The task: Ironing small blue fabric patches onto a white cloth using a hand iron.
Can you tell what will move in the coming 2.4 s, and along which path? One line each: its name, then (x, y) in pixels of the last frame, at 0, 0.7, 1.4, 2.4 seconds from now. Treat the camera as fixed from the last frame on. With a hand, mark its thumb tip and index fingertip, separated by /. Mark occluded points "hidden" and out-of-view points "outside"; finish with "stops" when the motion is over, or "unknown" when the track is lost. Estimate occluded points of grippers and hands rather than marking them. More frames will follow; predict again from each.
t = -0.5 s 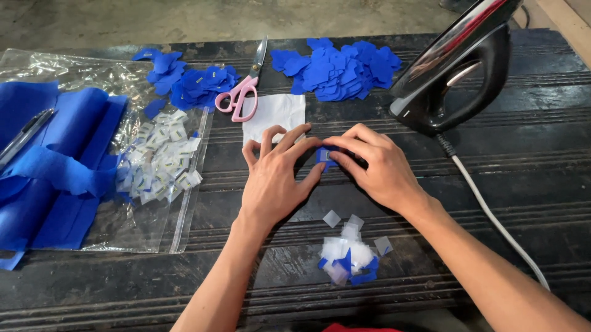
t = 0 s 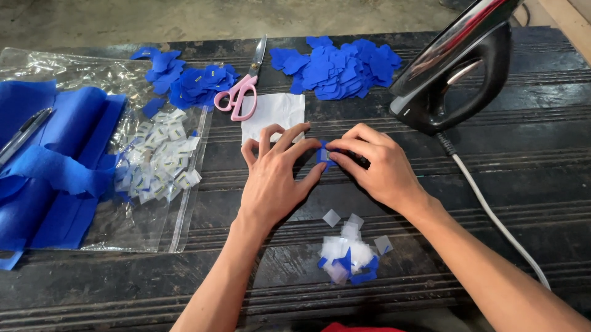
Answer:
small translucent backing film square: (327, 155) (326, 156) (326, 156) (345, 212)
right hand: (332, 154)/(326, 145) (331, 154)/(329, 146) (331, 155)/(328, 145) (346, 209)/(347, 205)

